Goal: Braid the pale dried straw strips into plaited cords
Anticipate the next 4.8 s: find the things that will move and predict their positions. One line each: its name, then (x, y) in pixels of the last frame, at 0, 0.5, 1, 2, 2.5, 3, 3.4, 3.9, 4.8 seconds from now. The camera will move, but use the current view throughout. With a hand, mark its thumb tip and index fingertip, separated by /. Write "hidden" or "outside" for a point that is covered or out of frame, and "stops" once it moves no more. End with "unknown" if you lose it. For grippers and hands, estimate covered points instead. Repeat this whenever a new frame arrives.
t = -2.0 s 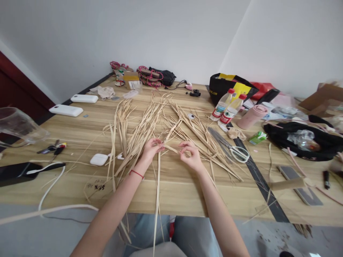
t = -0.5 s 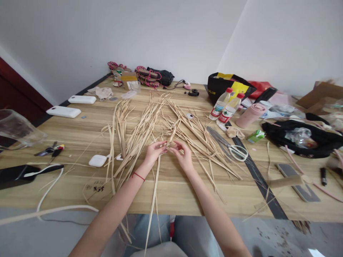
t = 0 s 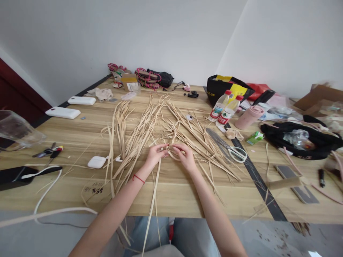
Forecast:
pale straw braid with loose strip ends: (170, 148) (174, 148) (171, 150) (170, 149) (171, 149) (172, 149) (172, 150) (173, 154) (181, 148)
left hand: (170, 151)/(169, 146) (171, 150)/(171, 146) (167, 147)/(163, 143) (169, 154)/(169, 142) (168, 155)/(168, 142) (170, 150)/(164, 136) (169, 155)/(164, 134) (155, 140)/(156, 143) (173, 158)/(175, 156)
right hand: (175, 149)/(172, 147) (181, 146)/(178, 147) (179, 146)/(177, 147) (177, 147)/(179, 146) (181, 145)/(181, 145) (183, 145)/(184, 146) (183, 145)/(184, 146) (183, 147)/(182, 145) (192, 141)/(191, 143)

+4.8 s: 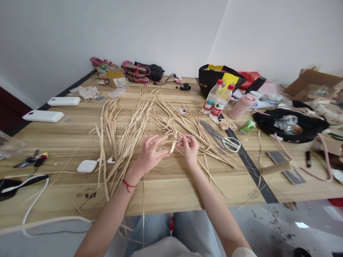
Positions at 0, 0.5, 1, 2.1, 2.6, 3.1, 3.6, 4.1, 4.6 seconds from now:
pale straw braid with loose strip ends: (174, 144) (177, 144) (173, 146) (172, 146) (167, 147) (170, 147) stops
left hand: (167, 155)/(169, 153) (168, 156)/(170, 153) (165, 153)/(170, 153) (156, 144)/(156, 143) (164, 146)/(165, 144) (171, 156)/(170, 146) (169, 152)/(171, 150) (169, 151)/(167, 152) (173, 162)/(173, 164)
right hand: (185, 137)/(184, 138) (187, 136)/(186, 138) (181, 139)/(182, 139) (182, 139)/(182, 139) (176, 142)/(176, 141) (178, 140)/(178, 141) (176, 142)/(176, 141) (174, 143)/(174, 142) (173, 143)/(173, 143)

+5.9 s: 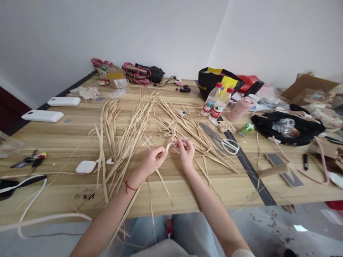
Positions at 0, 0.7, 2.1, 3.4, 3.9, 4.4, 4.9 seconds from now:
pale straw braid with loose strip ends: (170, 144) (170, 140) (168, 143) (163, 141) (165, 143) (166, 142) (169, 143)
left hand: (167, 153)/(163, 160) (157, 149)/(163, 142) (152, 141)/(159, 142) (161, 146)/(159, 147) (163, 147)/(160, 141) (164, 148)/(163, 144) (165, 152)/(168, 145)
right hand: (180, 141)/(179, 142) (183, 140)/(183, 141) (180, 141)/(179, 141) (172, 145)/(173, 146) (176, 143)/(176, 144) (174, 144)/(173, 142) (174, 144)/(173, 144)

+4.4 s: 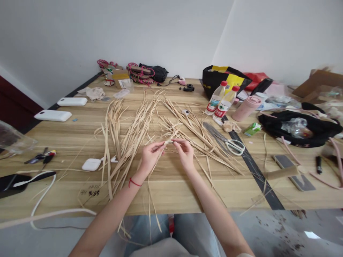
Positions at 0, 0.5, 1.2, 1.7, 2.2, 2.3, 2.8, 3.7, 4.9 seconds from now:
pale straw braid with loose strip ends: (168, 141) (171, 142) (167, 139) (158, 133) (163, 126) (167, 123) (182, 122) (176, 132) (176, 118)
left hand: (166, 147)/(165, 144) (167, 151)/(171, 144) (166, 148)/(166, 138) (159, 142)/(156, 133) (161, 134)/(157, 131) (161, 129)/(161, 127) (164, 124)/(169, 125) (172, 129)/(175, 131) (172, 130)/(172, 137)
right hand: (176, 144)/(175, 142) (176, 143)/(175, 144) (172, 136)/(172, 138) (159, 126)/(160, 129) (166, 118)/(168, 121) (172, 115)/(173, 117) (188, 114)/(188, 117) (178, 127)/(178, 127) (189, 111)/(189, 112)

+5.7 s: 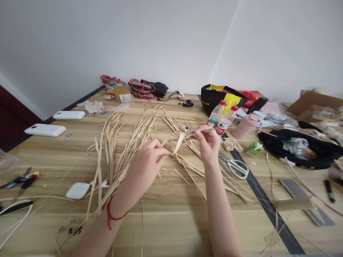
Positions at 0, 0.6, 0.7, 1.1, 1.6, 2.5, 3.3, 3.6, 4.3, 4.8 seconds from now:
pale straw braid with loose strip ends: (181, 139) (176, 140) (174, 142) (171, 142) (175, 134) (171, 138) (171, 137) (171, 136) (173, 138) (164, 139)
left hand: (167, 156)/(171, 156) (170, 144)/(173, 142) (169, 142)/(171, 144) (167, 142)/(166, 138) (167, 149)/(172, 144) (167, 146)/(168, 146) (172, 146)/(165, 140) (171, 151)/(172, 150) (176, 147)/(174, 144) (163, 142)/(161, 137)
right hand: (197, 133)/(198, 132) (191, 136)/(190, 135) (189, 137)/(188, 136) (184, 137)/(181, 138) (181, 135)/(179, 136) (177, 136)/(176, 138) (181, 133)/(179, 134) (183, 132)/(182, 133) (180, 134)/(178, 135) (174, 136)/(174, 137)

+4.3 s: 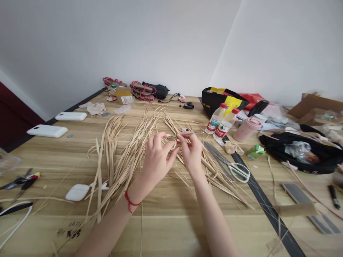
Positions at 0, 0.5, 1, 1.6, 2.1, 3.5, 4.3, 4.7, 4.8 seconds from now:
pale straw braid with loose strip ends: (174, 141) (165, 141) (167, 137) (164, 142) (168, 150) (166, 156) (165, 157) (164, 160) (163, 161)
left hand: (177, 149)/(175, 146) (164, 144)/(162, 139) (169, 142)/(162, 137) (168, 150)/(165, 140) (168, 157)/(168, 158) (166, 149)/(163, 150) (173, 147)/(170, 151) (175, 149)/(178, 143) (175, 149)/(177, 143)
right hand: (180, 136)/(179, 137) (175, 139)/(175, 139) (179, 139)/(177, 139) (176, 142)/(174, 143) (173, 149)/(169, 151) (174, 153)/(172, 153) (174, 155)/(172, 155) stops

